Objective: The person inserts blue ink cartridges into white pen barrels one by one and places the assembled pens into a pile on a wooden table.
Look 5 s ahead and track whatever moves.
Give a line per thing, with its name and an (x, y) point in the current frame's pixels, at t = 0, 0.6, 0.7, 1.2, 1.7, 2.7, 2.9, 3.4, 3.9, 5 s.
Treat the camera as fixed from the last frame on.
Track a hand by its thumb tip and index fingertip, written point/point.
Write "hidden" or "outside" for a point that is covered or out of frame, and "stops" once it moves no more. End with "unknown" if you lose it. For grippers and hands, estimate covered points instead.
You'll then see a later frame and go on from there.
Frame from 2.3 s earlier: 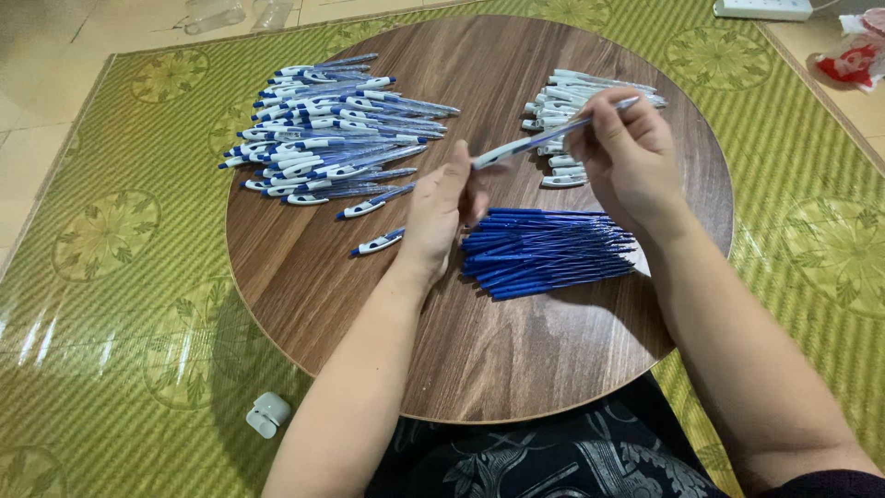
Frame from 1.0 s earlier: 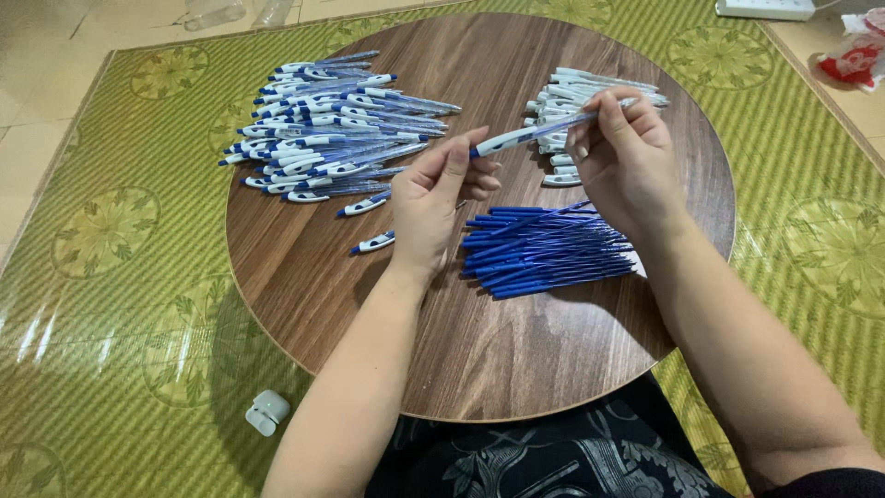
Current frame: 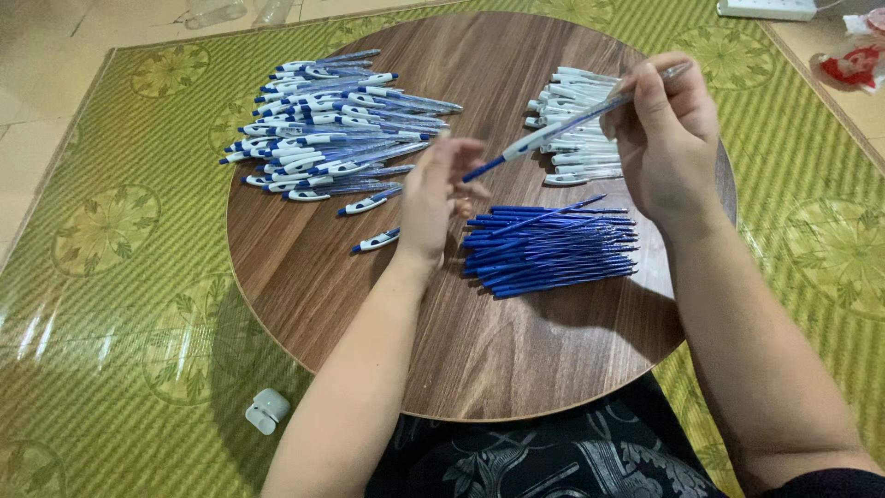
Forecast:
clear pen barrel with white clip: (595, 111) (680, 62) (704, 50) (619, 130) (606, 142) hidden hidden hidden hidden hidden
blue ink cartridge: (545, 138) (538, 171) (543, 168) (532, 219) hidden hidden hidden hidden hidden hidden
clear pen barrel with white clip: (390, 235) (390, 235) (390, 235) (390, 235) (390, 235) (390, 235) (390, 235) (390, 235) (436, 185) (552, 142)
blue ink cartridge: (389, 237) (389, 237) (389, 237) (389, 237) (389, 237) (389, 237) (389, 237) (389, 237) (432, 188) (545, 144)
left hand: (444, 136)/(484, 149) (517, 190)/(529, 182) (518, 190)/(525, 181) (521, 224)/(514, 222) (552, 237)/(538, 208) (565, 258)/(555, 217) (558, 246)/(549, 208) (449, 168)/(451, 161) (463, 173)/(444, 174) (458, 149)/(496, 125)
right hand: (647, 71)/(645, 79) outside/(761, 3) outside (626, 120)/(642, 115) (625, 148)/(623, 136) (605, 168)/(616, 159) (605, 166)/(612, 156) (600, 164)/(606, 152) (568, 144)/(566, 131) (612, 107)/(586, 122)

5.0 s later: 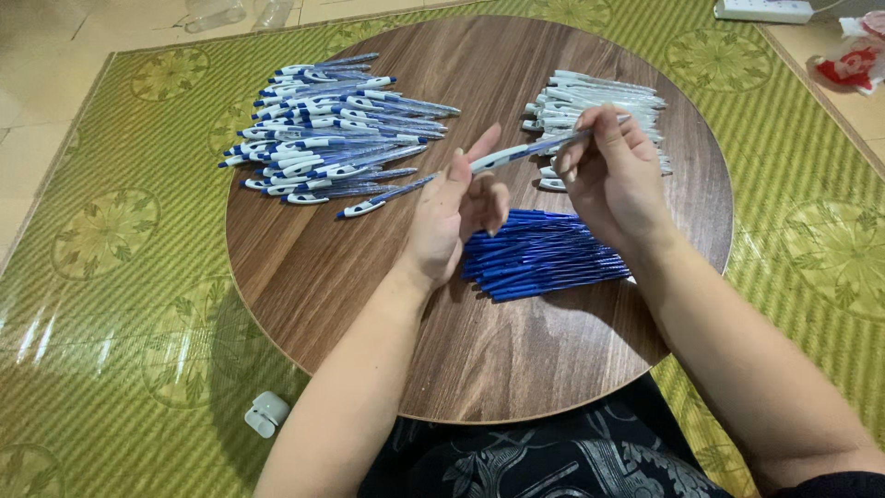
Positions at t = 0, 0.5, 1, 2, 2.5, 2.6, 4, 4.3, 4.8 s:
clear pen barrel with white clip: (549, 144) (544, 149) (580, 124) (616, 128) (605, 134) hidden hidden hidden hidden
blue ink cartridge: (541, 147) (537, 151) (561, 135) (530, 220) hidden hidden hidden hidden hidden
bunch of blue and white pens: (332, 166) (332, 166) (332, 166) (332, 166) (332, 166) (332, 166) (344, 211) stops
left hand: (456, 151)/(494, 128) (455, 157)/(504, 183) (492, 178)/(502, 174) (514, 225)/(504, 228) (463, 180)/(460, 169) (448, 173)/(428, 145) (427, 212)/(390, 173) (382, 213)/(360, 218) (387, 267)/(370, 254)
right hand: (609, 109)/(584, 124) (602, 114)/(581, 131) (638, 75)/(620, 101) (631, 129)/(633, 114) (625, 134)/(626, 123) (630, 132)/(631, 123) stops

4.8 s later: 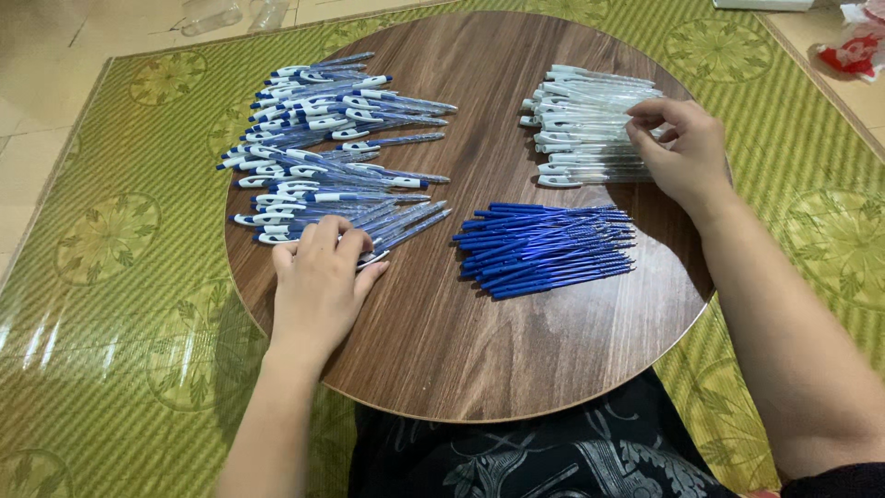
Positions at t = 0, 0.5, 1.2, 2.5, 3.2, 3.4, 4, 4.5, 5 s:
clear pen barrel with white clip: (398, 242) (388, 234) (571, 123) (612, 95) (663, 64) (624, 116) (603, 147) hidden hidden
blue ink cartridge: (396, 243) (385, 235) (561, 125) (547, 150) (531, 175) (539, 209) (540, 215) hidden hidden
clear pen barrel with white clip: hidden hidden hidden hidden hidden (387, 236) (387, 236) (389, 234) (505, 192)
blue ink cartridge: hidden hidden hidden hidden hidden (384, 237) (384, 237) (386, 235) (500, 192)
left hand: (384, 266)/(366, 253) (375, 261)/(354, 254) (483, 130)/(515, 116) (477, 148)/(509, 150) (521, 188)/(524, 191) (534, 215)/(529, 220) (532, 217)/(529, 213) (445, 222)/(428, 213) (515, 200)/(503, 194)
right hand: (629, 126)/(627, 112) (632, 126)/(628, 111) (616, 96)/(582, 101) (641, 48)/(610, 87) (669, 39)/(681, 46) (620, 107)/(633, 100) (604, 150)/(615, 131) (610, 136)/(621, 118) (506, 187)/(519, 207)

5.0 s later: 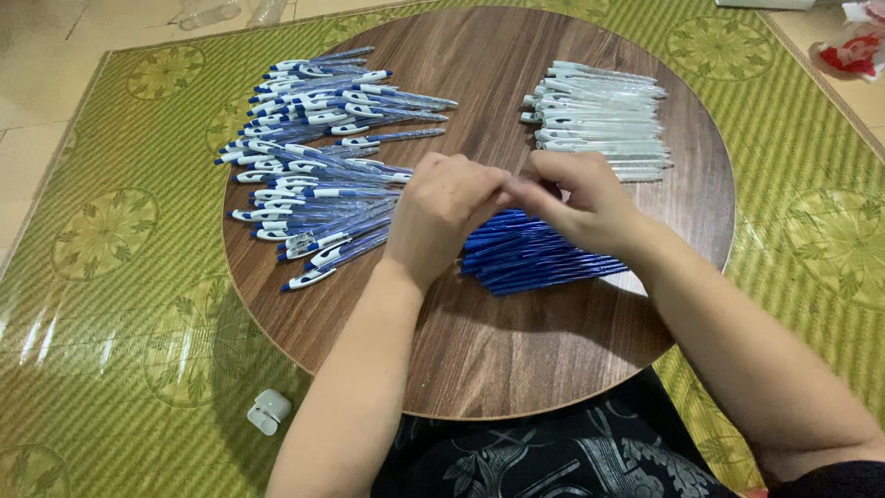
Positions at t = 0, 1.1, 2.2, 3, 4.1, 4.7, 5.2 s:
clear pen barrel with white clip: (509, 187) (576, 129) (628, 79) (635, 78) hidden hidden hidden
blue ink cartridge: (503, 187) (566, 132) (569, 114) (529, 203) hidden hidden hidden
clear pen barrel with white clip: hidden hidden hidden hidden hidden (378, 227) (448, 160)
blue ink cartridge: hidden hidden hidden hidden hidden (375, 228) (445, 163)
left hand: (518, 195)/(506, 189) (487, 158)/(496, 134) (498, 166)/(506, 150) (523, 211)/(521, 212) (439, 193)/(411, 182) (432, 201)/(423, 199) (450, 152)/(445, 152)
right hand: (509, 182)/(521, 202) (636, 97)/(603, 105) (725, 7)/(689, 42) (648, 80)/(674, 79) (588, 98)/(592, 77) (562, 97)/(568, 76) (492, 181)/(484, 139)

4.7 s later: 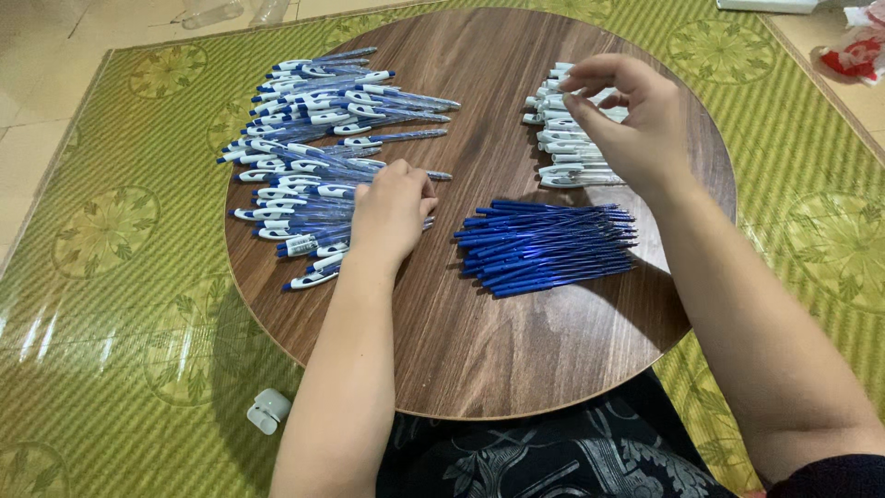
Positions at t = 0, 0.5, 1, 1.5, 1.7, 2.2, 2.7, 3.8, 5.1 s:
clear pen barrel with white clip: (380, 225) (452, 158) (570, 116) (567, 133) (563, 133) (620, 98) (644, 66) (527, 145) hidden
blue ink cartridge: (378, 227) (449, 161) (559, 125) (557, 139) (553, 137) (543, 134) (531, 156) (541, 215) hidden
left hand: (434, 201)/(426, 198) (455, 150)/(450, 151) (499, 163)/(503, 159) (493, 169)/(503, 171) (472, 142)/(486, 188) (459, 151)/(487, 178) (510, 178)/(519, 186) (532, 221)/(525, 221) (432, 202)/(415, 193)
right hand: (566, 97)/(573, 76) (495, 181)/(489, 138) (571, 106)/(541, 120) (573, 117)/(554, 125) (568, 122)/(551, 128) (628, 78)/(614, 98) (681, 16)/(655, 49) (588, 123)/(592, 108) (576, 124)/(578, 108)

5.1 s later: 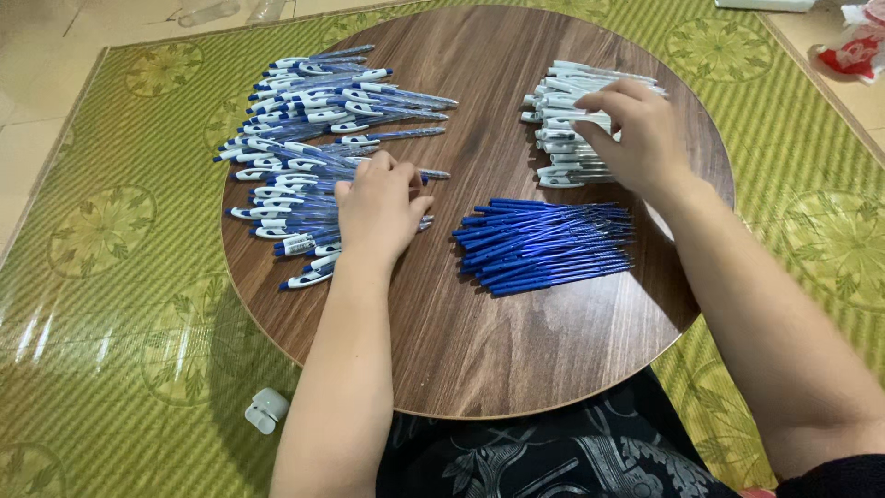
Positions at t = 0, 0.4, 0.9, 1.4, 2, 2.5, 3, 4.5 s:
clear pen barrel with white clip and barcode: (392, 175) (392, 175) (391, 177) (514, 159) (549, 172) (550, 167) (547, 166) (587, 99)
blue ink cartridge: (395, 175) (395, 175) (394, 177) (505, 156) (537, 172) (539, 167) (536, 166) (520, 167)
left hand: (431, 200)/(414, 191) (407, 178)/(406, 155) (397, 193)/(429, 180) (478, 149)/(456, 123) (479, 150)/(477, 169) (476, 146)/(471, 173) (464, 142)/(466, 180) (517, 182)/(528, 154)
right hand: (575, 121)/(577, 106) (561, 112)/(557, 97) (551, 119)/(545, 104) (497, 159)/(487, 139) (519, 181)/(528, 162) (527, 169)/(533, 154) (529, 160)/(529, 149) (573, 96)/(575, 105)

